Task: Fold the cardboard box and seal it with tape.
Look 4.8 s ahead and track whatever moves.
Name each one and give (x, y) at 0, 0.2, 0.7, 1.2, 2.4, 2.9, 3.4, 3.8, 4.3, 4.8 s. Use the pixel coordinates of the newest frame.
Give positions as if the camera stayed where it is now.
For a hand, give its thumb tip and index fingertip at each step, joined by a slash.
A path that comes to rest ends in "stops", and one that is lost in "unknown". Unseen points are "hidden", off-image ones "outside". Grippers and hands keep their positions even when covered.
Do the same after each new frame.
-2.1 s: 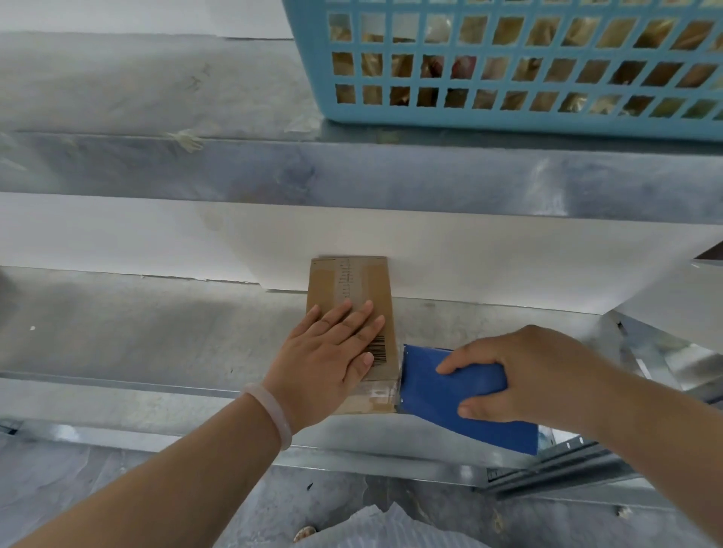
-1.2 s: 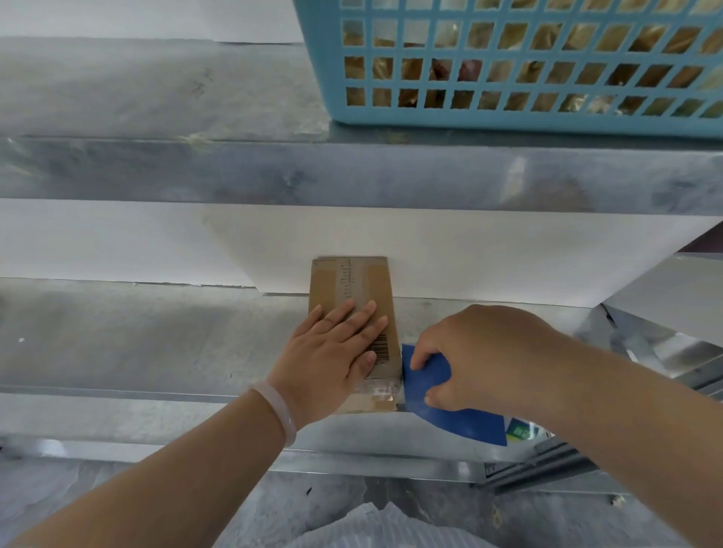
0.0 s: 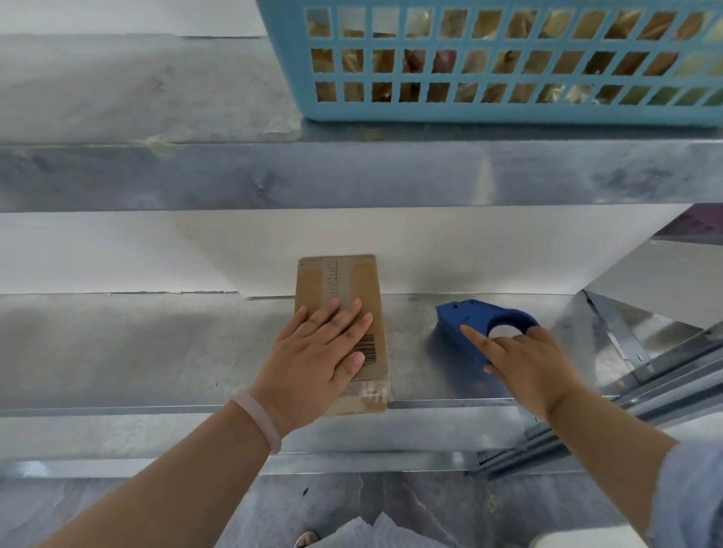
small brown cardboard box with barcode: (341, 331) (340, 330) (342, 333) (340, 329) (342, 329) (346, 344) (337, 344) (354, 349) (359, 335) (360, 331)
left hand: (358, 348)/(364, 317) (360, 348)/(367, 313) (336, 341)/(339, 314) (336, 359)/(298, 304) (315, 363)/(292, 314) (298, 361)/(291, 329) (289, 333)/(267, 305) (289, 352)/(280, 316) (342, 385)/(324, 332) (334, 372)/(321, 324)
right hand: (486, 364)/(470, 316) (492, 374)/(475, 321) (382, 367)/(374, 320) (367, 367)/(373, 316) (369, 364)/(384, 314) (388, 359)/(378, 328) (374, 358)/(379, 314) (405, 352)/(387, 334) (379, 386)/(381, 325) (497, 313)/(502, 276)

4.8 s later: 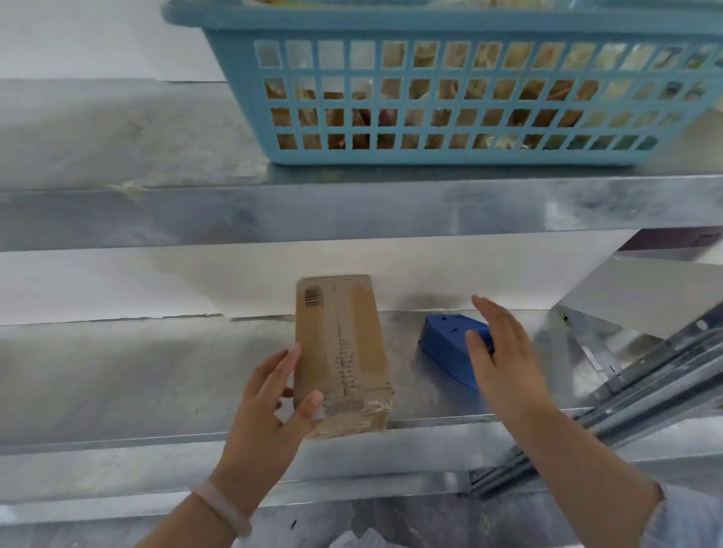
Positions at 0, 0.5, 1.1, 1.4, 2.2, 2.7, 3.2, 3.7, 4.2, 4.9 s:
blue tape dispenser: (458, 348) (472, 350) (487, 333) (469, 326) (428, 361) (414, 385) (424, 408) (465, 415) (467, 398) (465, 389)
left hand: (314, 394)/(301, 347) (310, 364)/(308, 331) (349, 360)/(358, 331) (468, 404)/(425, 312) (378, 322)/(391, 328) (344, 336)/(349, 348) (322, 352)/(330, 367) (270, 368)/(279, 377) (275, 394)/(284, 401) (372, 362)/(373, 327)
right hand: (471, 330)/(474, 295) (464, 377)/(476, 347) (501, 341)/(484, 343) (523, 359)/(464, 334) (469, 388)/(430, 364) (452, 411)/(430, 374) (450, 434)/(422, 343) (526, 446)/(451, 352) (485, 409)/(450, 358) (479, 402)/(448, 352)

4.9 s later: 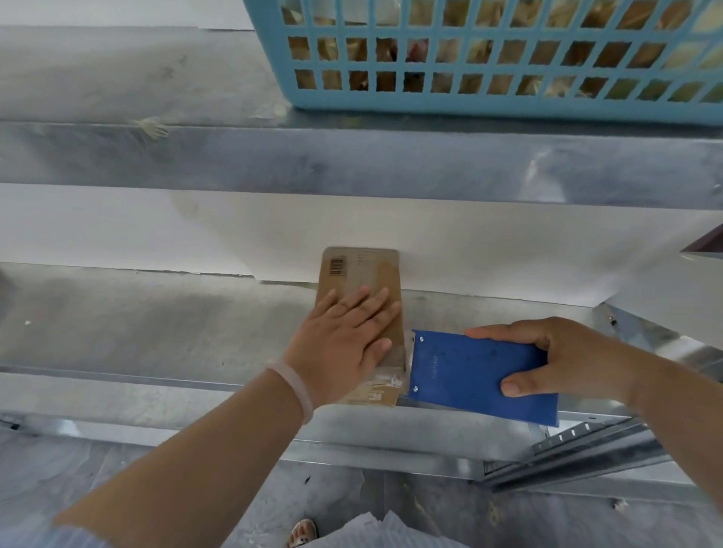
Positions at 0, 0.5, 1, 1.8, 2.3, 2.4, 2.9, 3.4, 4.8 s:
small brown cardboard box with barcode: (359, 323) (359, 322) (358, 322) (359, 320) (359, 320) (360, 320) (355, 319) (354, 320) (349, 348)
blue tape dispenser: (481, 375) (532, 381) (467, 389) (473, 360) (524, 348) stops
left hand: (388, 336)/(394, 303) (383, 338)/(391, 305) (385, 334)/(389, 308) (386, 337)/(393, 307) (386, 336)/(394, 295) (381, 331)/(391, 289) (365, 363)/(362, 312) (332, 343)/(336, 304) (316, 306)/(307, 266)
right hand: (496, 391)/(468, 335) (552, 399)/(509, 339) (444, 385)/(425, 324) (452, 360)/(447, 307) (530, 383)/(534, 337) (526, 384)/(536, 336) (363, 367)/(373, 309) (378, 356)/(380, 314) (414, 312)/(406, 300)

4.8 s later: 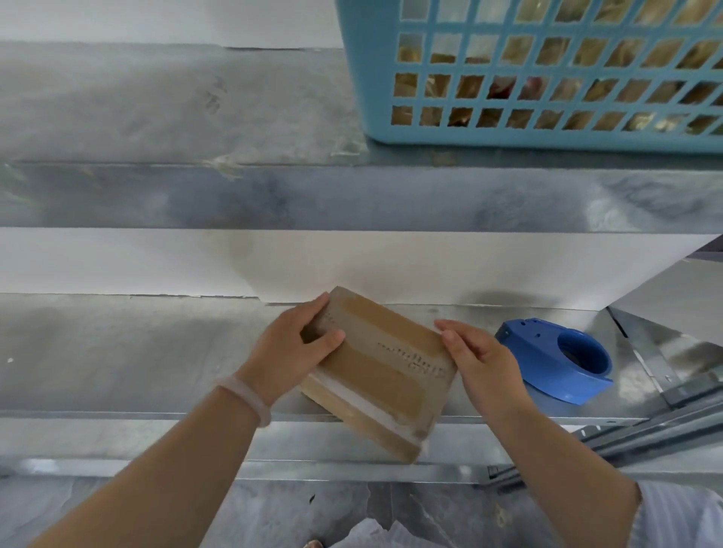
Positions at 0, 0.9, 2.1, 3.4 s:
small brown cardboard box with barcode: (378, 371) (383, 357) (132, 405) outside
left hand: (343, 330)/(328, 287) (323, 330)/(313, 299) (74, 455)/(25, 427) outside
right hand: (445, 330)/(433, 318) (441, 333)/(447, 304) (240, 331)/(235, 294) outside

